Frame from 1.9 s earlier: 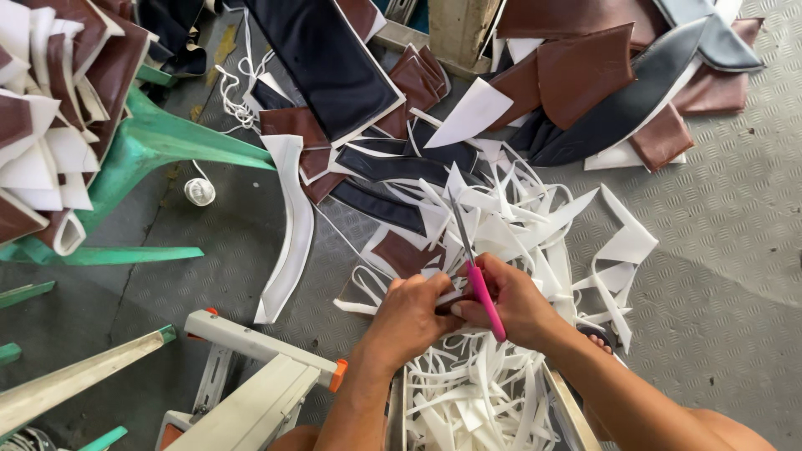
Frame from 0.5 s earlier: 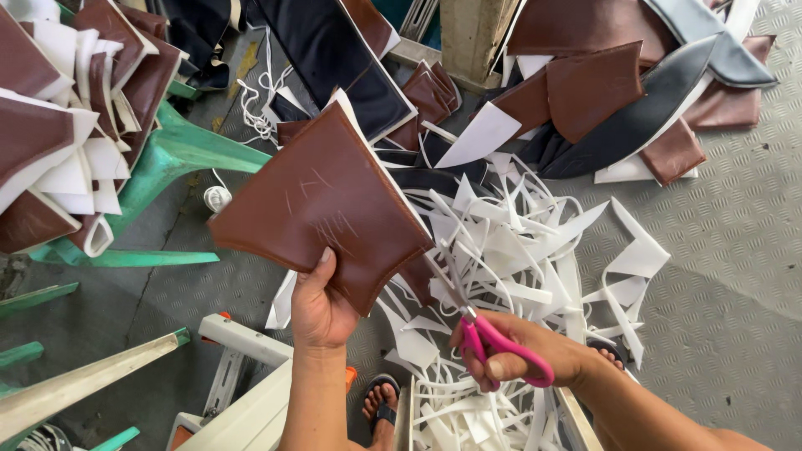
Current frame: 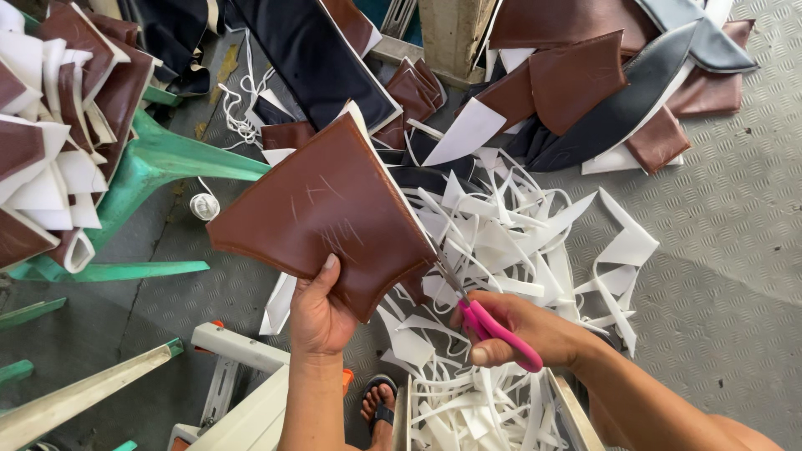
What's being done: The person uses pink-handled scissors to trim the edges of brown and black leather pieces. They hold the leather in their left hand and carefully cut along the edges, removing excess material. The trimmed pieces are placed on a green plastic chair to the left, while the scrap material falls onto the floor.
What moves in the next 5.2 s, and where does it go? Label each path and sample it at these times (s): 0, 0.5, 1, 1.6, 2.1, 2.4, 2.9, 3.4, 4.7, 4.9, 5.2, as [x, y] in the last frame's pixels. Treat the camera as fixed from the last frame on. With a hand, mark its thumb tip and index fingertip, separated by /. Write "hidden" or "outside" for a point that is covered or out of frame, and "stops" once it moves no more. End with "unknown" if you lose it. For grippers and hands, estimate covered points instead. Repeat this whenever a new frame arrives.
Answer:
pink-handled scissors: [466, 303] [467, 296] [467, 294] [476, 286] [488, 279] [494, 272] [498, 263] [508, 252] [514, 308] [524, 317] [521, 314]
tapered brown leather piece with chalk marks: [328, 215] [333, 216] [336, 217] [359, 223] [376, 229] [382, 236] [395, 243] [409, 252] [368, 287] stops
left hand: [333, 259]/[328, 233] [341, 262]/[338, 235] [341, 264]/[339, 239] [365, 269]/[361, 238] [384, 275]/[380, 242] [400, 280]/[402, 251] [409, 287]/[407, 257] [420, 296]/[423, 267] [347, 303]/[355, 282] [347, 306]/[355, 287] [346, 306]/[356, 289]
right hand: [471, 358]/[457, 329] [473, 350]/[455, 322] [464, 341]/[462, 322] [470, 334]/[467, 317] [478, 319]/[469, 305] [485, 315]/[480, 302] [491, 303]/[479, 291] [494, 288]/[479, 271] [536, 366]/[509, 335] [550, 378]/[514, 344] [543, 377]/[516, 339]

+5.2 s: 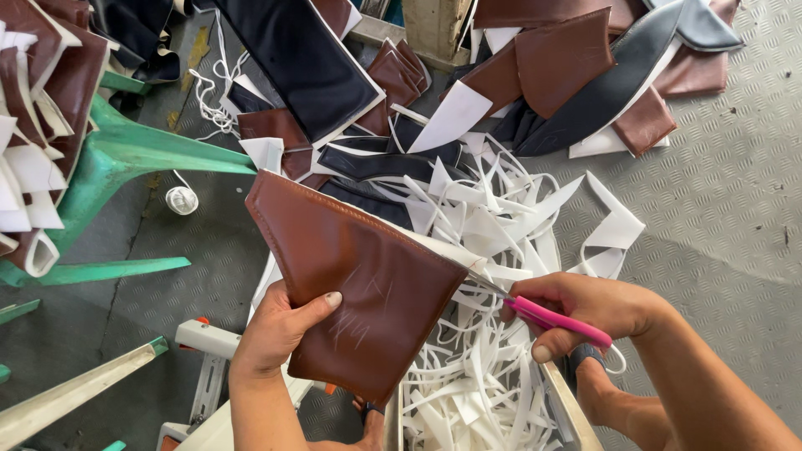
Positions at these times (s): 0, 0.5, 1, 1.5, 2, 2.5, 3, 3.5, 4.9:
pink-handled scissors: [511, 301] [510, 297] [503, 299] [508, 305] [497, 315] [493, 315] [496, 317] [487, 313] [480, 302]
tapered brown leather piece with chalk marks: [353, 282] [353, 284] [356, 285] [358, 280] [353, 270] [366, 276] [382, 279] [395, 284] [435, 304]
left hand: [333, 298]/[343, 280] [332, 300]/[341, 278] [335, 299]/[345, 280] [337, 297]/[345, 280] [329, 272]/[332, 262] [333, 265]/[339, 255] [355, 267]/[355, 252] [369, 272]/[373, 264] [402, 270]/[408, 255]
right hand: [534, 364]/[507, 326] [527, 357]/[507, 322] [525, 365]/[499, 319] [526, 363]/[511, 332] [518, 376]/[498, 340] [516, 376]/[496, 340] [516, 378]/[494, 341] [503, 370]/[499, 338] [486, 355]/[481, 331]

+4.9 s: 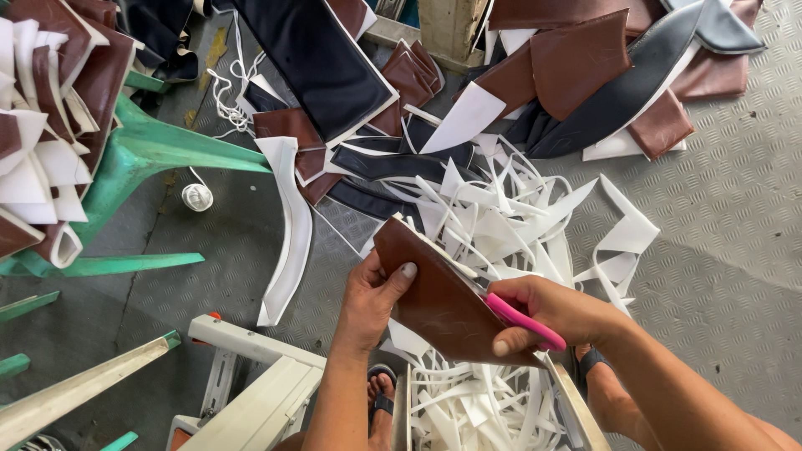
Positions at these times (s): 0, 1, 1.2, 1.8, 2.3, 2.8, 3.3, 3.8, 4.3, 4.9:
pink-handled scissors: [490, 299] [486, 295] [486, 293] [486, 287] [496, 286] [512, 327] [509, 336] stops
tapered brown leather piece with chalk marks: [445, 301] [458, 310] [457, 310] [453, 306] [448, 312] [424, 337] [420, 350] [416, 359] stops
left hand: [412, 267]/[418, 252] [433, 274]/[436, 258] [431, 273]/[436, 257] [444, 285]/[448, 271] [437, 291]/[440, 277] [424, 329]/[436, 310] [426, 342]/[440, 326] [422, 341]/[436, 322] [417, 335]/[430, 315] [423, 339]/[436, 317]
right hand: [495, 352]/[490, 330] [493, 351]/[482, 322] [486, 346]/[482, 323] [487, 339]/[497, 320] [504, 342]/[495, 314] [542, 386]/[513, 349] [544, 397]/[514, 356] [540, 400]/[512, 357] [544, 394]/[520, 355] [536, 391]/[522, 358]

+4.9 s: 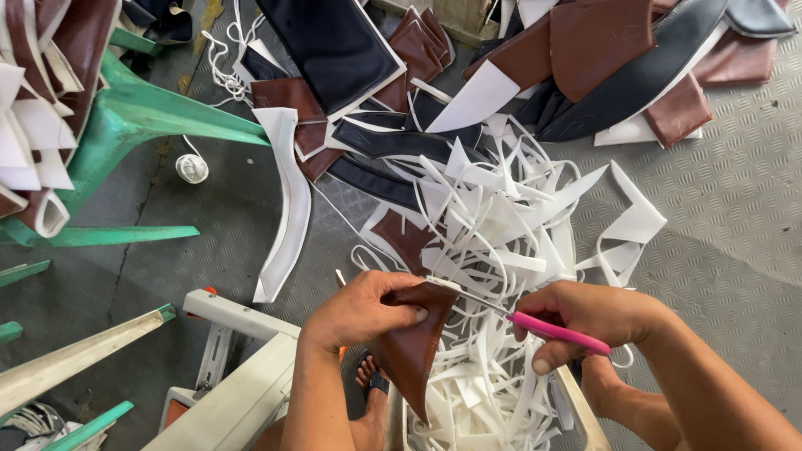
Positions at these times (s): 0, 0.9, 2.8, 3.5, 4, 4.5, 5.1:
pink-handled scissors: [513, 316] [506, 317] [737, 314] [570, 273] [618, 377] outside outside
brown leather piece with wide white foam border: [405, 237] [405, 237] [392, 238] [457, 280] [479, 368] outside [444, 445]
left hand: [421, 318]/[436, 296] [424, 324]/[443, 302] [389, 234]/[383, 234] [425, 312]/[417, 270] [397, 349]/[409, 329] [438, 386]/[455, 355] outside/[447, 440]
right hand: [535, 375]/[521, 340] [530, 376]/[514, 338] [680, 347]/[686, 325] [542, 280]/[518, 266] [559, 401]/[550, 333] outside/[622, 402] outside/[618, 444]

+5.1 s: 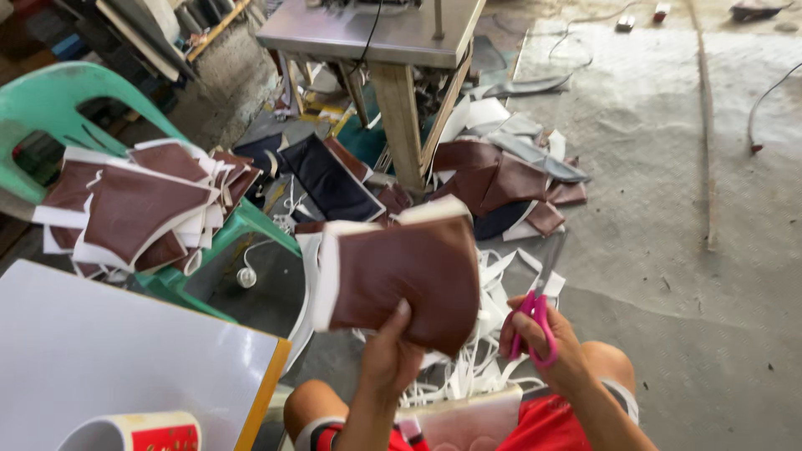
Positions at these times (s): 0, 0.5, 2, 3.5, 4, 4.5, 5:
pink-handled scissors: [538, 296] [448, 345] [447, 334] [458, 319] [467, 309] [465, 299] [464, 316]
brown leather piece with wide white foam border: [403, 278] [358, 239] [353, 256] [373, 275] [381, 282] [380, 290] [382, 289]
left hand: [403, 306]/[406, 280] [362, 266]/[359, 242] [387, 286]/[371, 263] [394, 321]/[382, 289] [399, 330]/[393, 304] [398, 340]/[393, 308] [380, 318]/[359, 289]
right hand: [516, 319]/[507, 308] [440, 401]/[423, 362] [442, 377]/[427, 357] [455, 359]/[440, 345] [456, 342]/[439, 326] [458, 330]/[441, 317] [457, 345]/[436, 327]

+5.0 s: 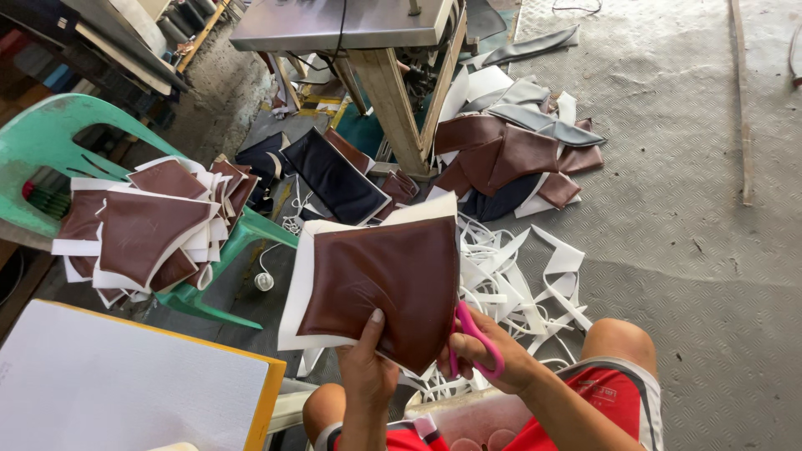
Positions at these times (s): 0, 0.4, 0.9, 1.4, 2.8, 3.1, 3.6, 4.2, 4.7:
pink-handled scissors: [460, 306] [465, 285] [456, 285] [457, 298] [471, 294] [460, 294] [464, 278] [450, 260] [444, 244]
brown leather piece with wide white foam border: [380, 286] [382, 290] [380, 287] [376, 292] [398, 290] [391, 294] [397, 279] [394, 264] [391, 249]
left hand: [379, 315]/[358, 288] [379, 320]/[349, 290] [377, 316]/[350, 294] [373, 317]/[348, 295] [400, 324]/[374, 300] [392, 322]/[370, 302] [395, 306]/[374, 286] [397, 288]/[375, 273] [396, 269]/[382, 258]
right hand: [453, 335]/[435, 318] [463, 321]/[447, 308] [444, 317]/[437, 307] [457, 331]/[441, 319] [466, 320]/[457, 318] [460, 313]/[456, 315] [460, 297]/[453, 303] [445, 277]/[438, 278] [438, 256]/[436, 263]

